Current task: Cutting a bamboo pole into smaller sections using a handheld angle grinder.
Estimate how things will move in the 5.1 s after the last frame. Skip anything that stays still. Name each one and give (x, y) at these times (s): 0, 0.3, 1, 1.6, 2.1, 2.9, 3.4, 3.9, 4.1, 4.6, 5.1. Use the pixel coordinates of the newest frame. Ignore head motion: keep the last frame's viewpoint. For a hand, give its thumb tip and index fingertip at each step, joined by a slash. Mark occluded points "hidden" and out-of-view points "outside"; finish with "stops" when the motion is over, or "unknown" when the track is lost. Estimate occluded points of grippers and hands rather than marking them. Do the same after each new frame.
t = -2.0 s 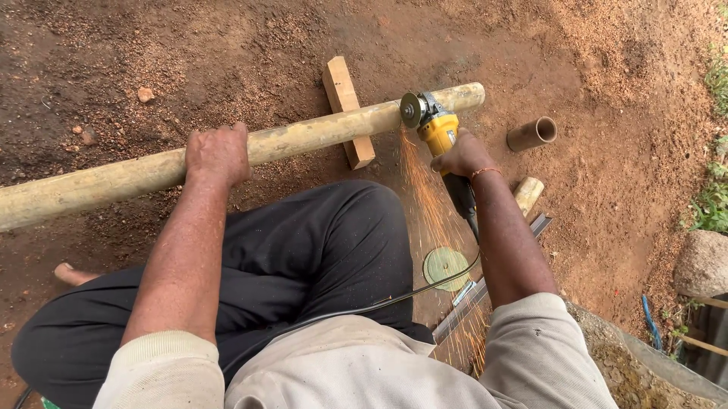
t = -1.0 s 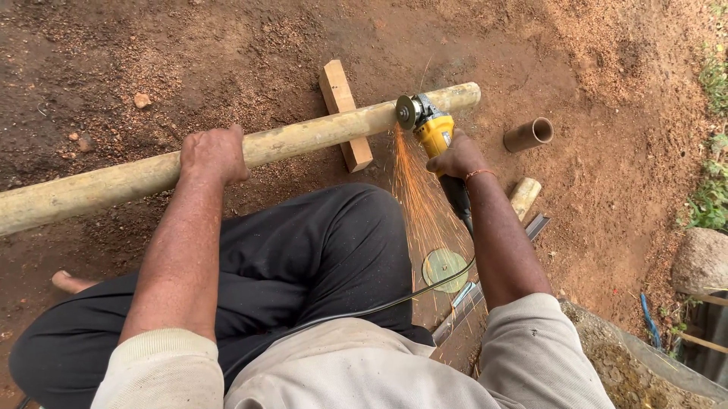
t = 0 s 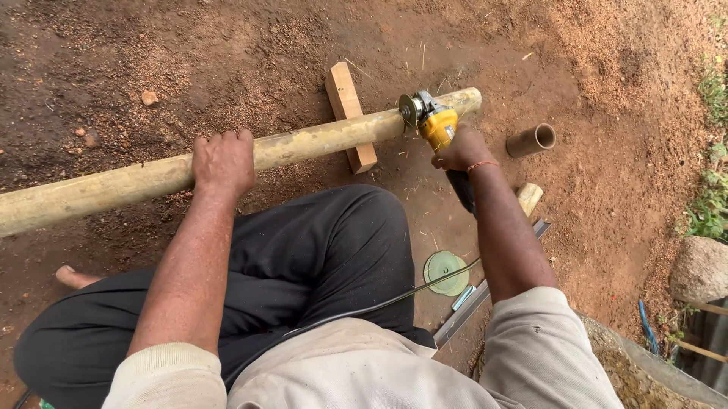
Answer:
yellow angle grinder: (439, 130) (442, 136) (470, 161) (469, 179) (446, 129) (446, 119) (444, 129) (445, 136) (445, 137) (461, 180) (470, 190)
long bamboo pole: (259, 153) (260, 154) (255, 138) (265, 125) (260, 131) (258, 132) (262, 129) (261, 128) (258, 129) (244, 139) (204, 177)
left hand: (254, 179)/(239, 147) (247, 169)/(239, 151) (257, 167)/(239, 132) (267, 152)/(252, 129) (268, 161)/(240, 134) (268, 162)/(244, 132) (269, 163)/(245, 131) (265, 155)/(249, 124) (266, 153)/(250, 126) (268, 168)/(242, 136) (168, 220)/(142, 179)
right hand: (435, 164)/(453, 140) (438, 170)/(460, 143) (451, 187)/(472, 165) (454, 202)/(477, 180) (440, 165)/(460, 139) (442, 154)/(466, 125) (439, 164)/(464, 136) (436, 168)/(463, 142) (438, 172)/(461, 148) (444, 203)/(463, 184) (453, 208)/(467, 187)

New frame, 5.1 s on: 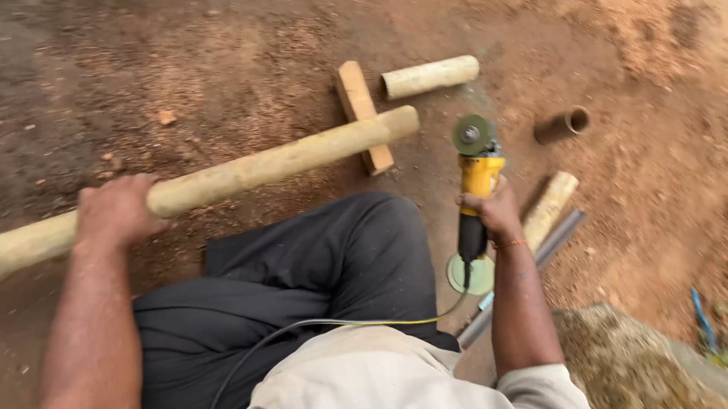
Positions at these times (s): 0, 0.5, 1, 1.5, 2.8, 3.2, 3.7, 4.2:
yellow angle grinder: (478, 182) (480, 191) (481, 185) (457, 174) (454, 189) (453, 192) (467, 167) (501, 172)
long bamboo pole: (210, 185) (199, 185) (257, 173) (260, 171) (249, 156) (251, 157) (260, 151) (278, 170)
left hand: (180, 230)/(153, 191) (177, 212)/(167, 196) (263, 192)/(246, 161) (258, 198)/(244, 168) (263, 187)/(241, 150) (271, 190)/(242, 149) (321, 188)/(290, 128) (462, 287)/(464, 242)
right hand: (460, 200)/(475, 178) (461, 209)/(475, 185) (461, 201)/(478, 177) (441, 198)/(461, 173) (438, 211)/(458, 190) (437, 215)/(454, 192) (459, 181)/(455, 171) (505, 177)/(474, 156)

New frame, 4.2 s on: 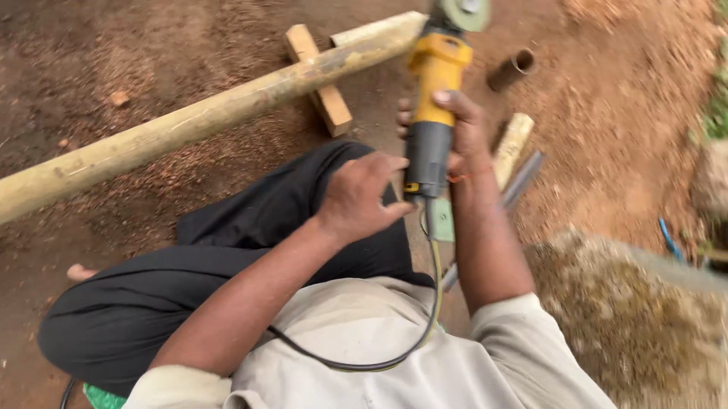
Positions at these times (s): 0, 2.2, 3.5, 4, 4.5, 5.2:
yellow angle grinder: (437, 93) outside hidden hidden hidden hidden
long bamboo pole: (210, 116) (210, 116) (210, 116) (210, 116) (258, 158) (238, 152)
blue and white measuring tape: (465, 245) (465, 245) (465, 245) (472, 243) (492, 277) (512, 190)
left hand: (415, 210)/(407, 164) outside unknown

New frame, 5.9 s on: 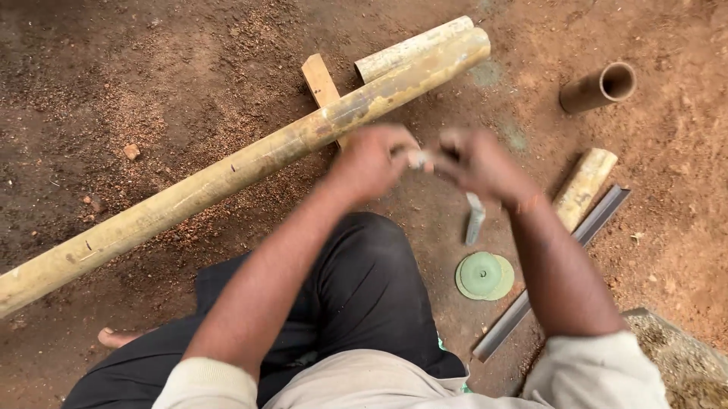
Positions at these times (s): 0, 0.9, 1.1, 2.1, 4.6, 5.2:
blue and white measuring tape: (421, 160) (420, 74) (426, 68) (420, 50) outside outside
left hand: (414, 157)/(413, 154) (358, 98)/(361, 93) (353, 100)/(355, 96) (346, 89)/(348, 84) (163, 369)/(122, 358) (384, 348)/(394, 329)
right hand: (425, 167)/(433, 162) (473, 68)/(479, 53) (491, 50)/(494, 41) (478, 27)/(479, 25) (254, 269)/(251, 233) (405, 301)/(397, 267)

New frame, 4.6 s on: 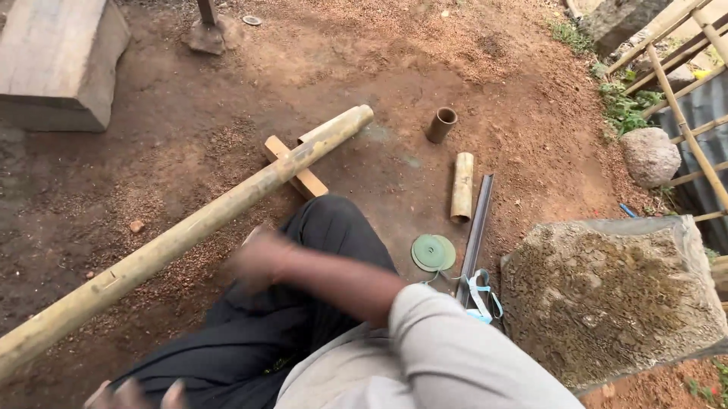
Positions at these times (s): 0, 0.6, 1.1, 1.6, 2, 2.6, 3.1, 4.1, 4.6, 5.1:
long bamboo pole: (193, 227) (193, 227) (193, 227) (193, 227) (193, 227) (228, 241) (237, 244) (222, 245) (149, 303) (131, 252)
small wooden support block: (300, 175) (300, 175) (300, 175) (300, 175) (300, 175) (300, 175) (286, 175) (270, 188) (296, 185) (296, 185)
left hand: (173, 379)/(128, 381) (365, 267)/(362, 237) (252, 260)/(233, 249) (383, 259)/(376, 214) (279, 286)/(247, 289) (189, 320)/(137, 284) (222, 278)/(205, 251) (220, 250)/(204, 227) (219, 259)/(175, 233) outside
right hand: (242, 295)/(232, 271) (371, 250)/(359, 245) (387, 271)/(409, 261) (431, 265)/(427, 258) (398, 229)/(379, 226) (317, 227)/(311, 215) (306, 214)/(316, 199) (287, 216)/(302, 204) (298, 207)/(302, 194) (290, 199)/(278, 184)

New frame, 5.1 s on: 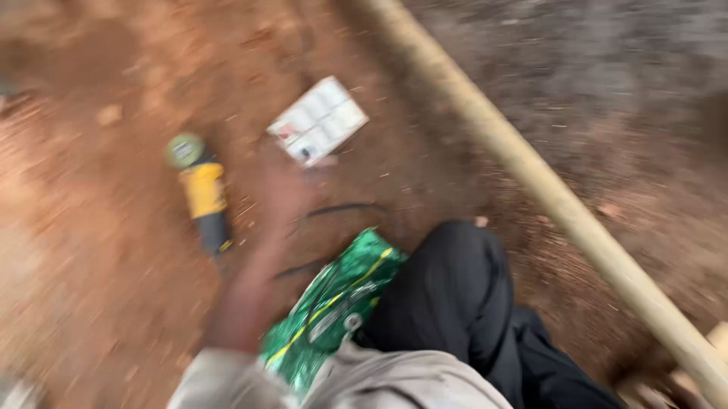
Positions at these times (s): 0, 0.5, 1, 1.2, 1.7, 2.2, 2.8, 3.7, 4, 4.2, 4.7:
yellow angle grinder: (204, 193) (279, 201) (390, 212) (452, 218) outside outside outside outside outside outside outside
long bamboo pole: (546, 187) (546, 187) (546, 187) (546, 187) (546, 187) (546, 187) (546, 187) (546, 187) (594, 287) (595, 293) (605, 299)
left hand: (364, 179)/(349, 140) (578, 341)/(623, 323) outside outside outside outside outside (600, 325)/(648, 295) (560, 268)/(574, 258) (564, 277)/(579, 270) (571, 276)/(583, 270)
right hand: (637, 381)/(654, 363) (532, 360)/(565, 347) (495, 351)/(529, 313) outside/(562, 345) outside outside outside outside outside outside outside

